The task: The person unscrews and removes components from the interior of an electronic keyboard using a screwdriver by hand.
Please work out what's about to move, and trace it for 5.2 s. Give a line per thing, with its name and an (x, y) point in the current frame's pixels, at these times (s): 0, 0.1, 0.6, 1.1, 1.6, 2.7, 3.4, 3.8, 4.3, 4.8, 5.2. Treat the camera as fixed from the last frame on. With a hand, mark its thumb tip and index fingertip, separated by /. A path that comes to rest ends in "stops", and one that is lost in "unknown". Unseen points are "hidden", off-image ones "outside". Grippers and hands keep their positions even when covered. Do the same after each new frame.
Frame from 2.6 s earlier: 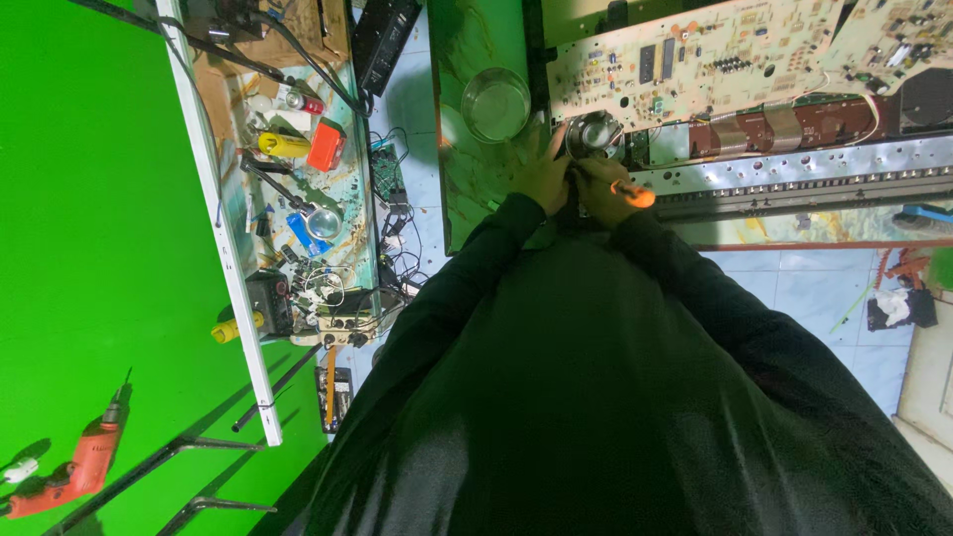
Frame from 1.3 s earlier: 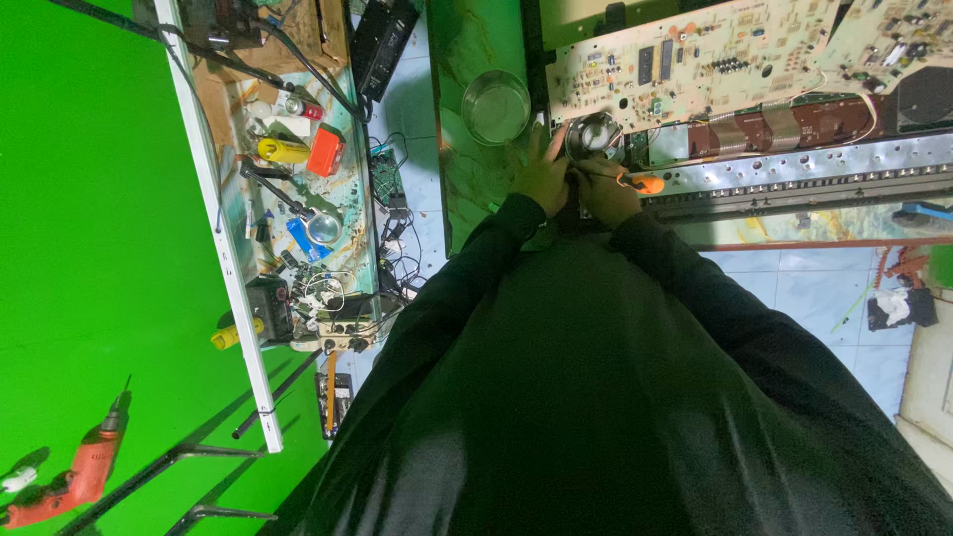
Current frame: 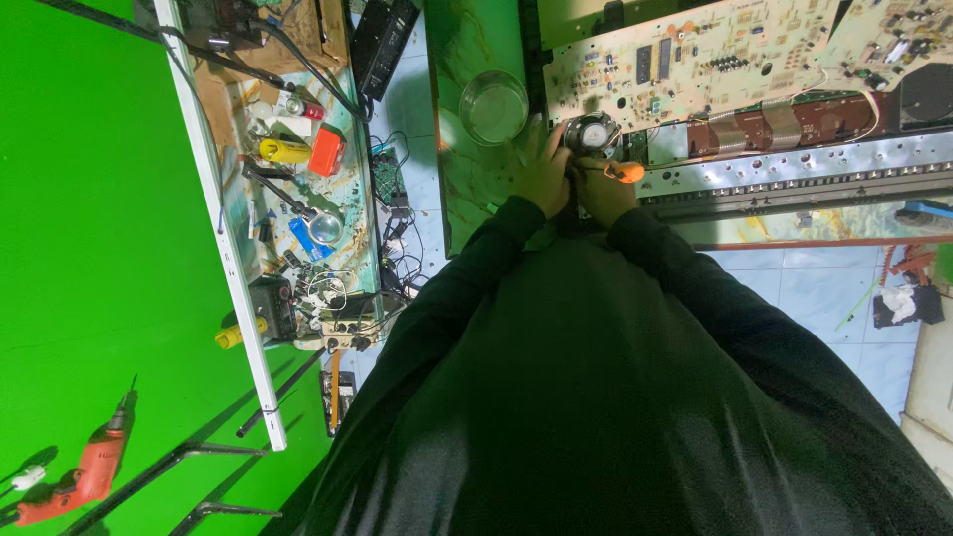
orange-handled screwdriver: (614, 170) (623, 162) (599, 151) (585, 146) (597, 155) (600, 158) (590, 162) (589, 162) (590, 160) (590, 157) (587, 151)
left hand: (559, 182)/(566, 157) (568, 181)/(579, 154) (590, 164)/(582, 168) (584, 159)/(580, 159) (588, 165)/(582, 169) (587, 168)/(583, 167) (580, 174)/(572, 176) (580, 173)/(574, 174) (580, 171)/(571, 175) (582, 170)/(575, 171) (581, 167)/(576, 165)
right hand: (577, 173)/(576, 168) (577, 173)/(579, 169) (583, 173)/(588, 178) (577, 163)/(585, 169) (570, 164)/(579, 162) (575, 178)/(576, 178) (579, 186)/(582, 185) (578, 181)/(579, 179) (580, 185)/(587, 189) (575, 177)/(575, 177) (571, 175)/(573, 179)

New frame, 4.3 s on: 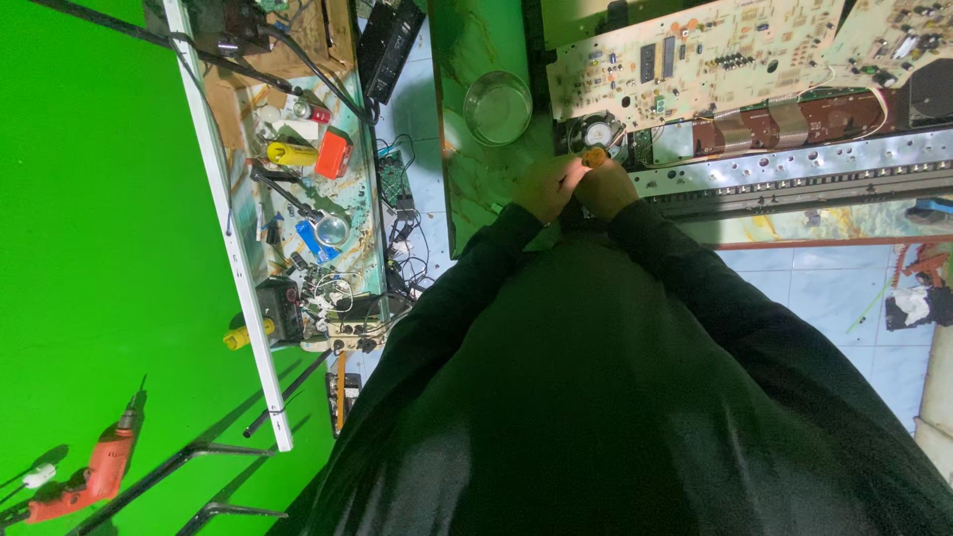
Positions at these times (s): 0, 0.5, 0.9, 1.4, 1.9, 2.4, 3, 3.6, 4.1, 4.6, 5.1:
orange-handled screwdriver: (594, 158) (594, 155) (592, 149) (586, 154) (584, 163) (578, 149) (562, 153) (582, 162) (594, 157) (578, 154) (584, 148)
left hand: (584, 169)/(575, 173) (586, 168)/(579, 169) (585, 165)/(580, 163) (580, 170)/(577, 167) (580, 176)/(585, 162) (582, 167)/(588, 156) (573, 171)/(565, 170) (583, 184)/(583, 162) (587, 172)/(588, 146) (585, 170)/(585, 138) (583, 174)/(583, 155)
right hand: (585, 184)/(591, 187) (579, 175)/(579, 175) (576, 173)/(577, 178) (575, 174)/(579, 172) (572, 175)/(573, 178) (577, 182)/(584, 182) (597, 167)/(584, 152) (578, 178)/(587, 152) (592, 164)/(581, 142) (582, 162)/(581, 145) (573, 169)/(585, 151)

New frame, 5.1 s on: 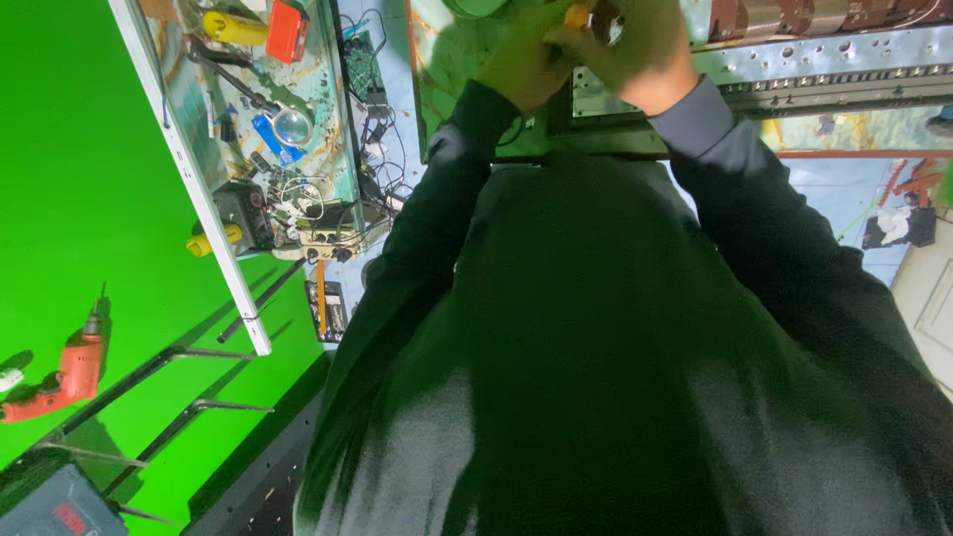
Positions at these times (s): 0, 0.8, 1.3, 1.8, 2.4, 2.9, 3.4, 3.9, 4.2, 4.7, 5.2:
orange-handled screwdriver: (576, 18) hidden hidden (573, 27) (574, 31) (581, 35) (587, 38) (592, 41) (597, 48) (589, 48) (581, 40)

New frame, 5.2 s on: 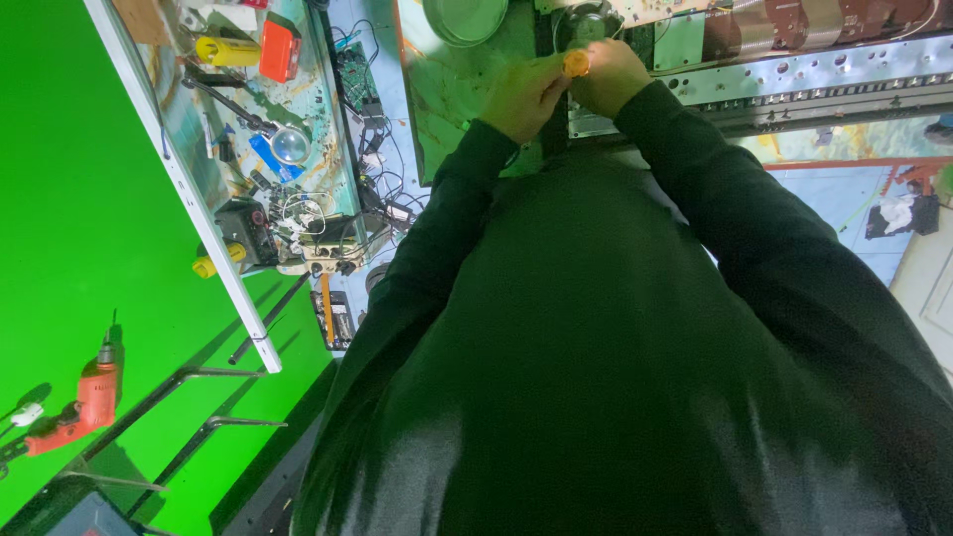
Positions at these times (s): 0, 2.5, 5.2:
orange-handled screwdriver: (576, 64) (614, 69) (596, 58)

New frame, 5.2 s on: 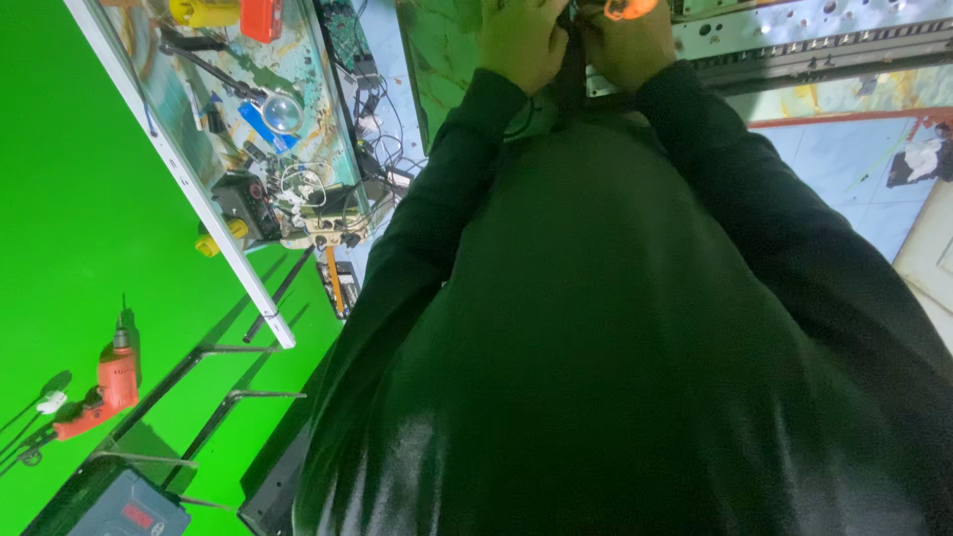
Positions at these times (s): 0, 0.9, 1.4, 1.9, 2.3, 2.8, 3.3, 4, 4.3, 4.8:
orange-handled screwdriver: (616, 7) outside (601, 24) (600, 25) (594, 28) (603, 38) (615, 34) (614, 43) (625, 37) (626, 36)
right hand: (587, 28)/(587, 21) (638, 21)/outside (614, 46)/(606, 7) (600, 45)/(594, 14) (603, 38)/(594, 11) (603, 45)/outside (619, 37)/(618, 5) (627, 50)/(621, 21) (619, 58)/(624, 0) (628, 40)/(632, 6)

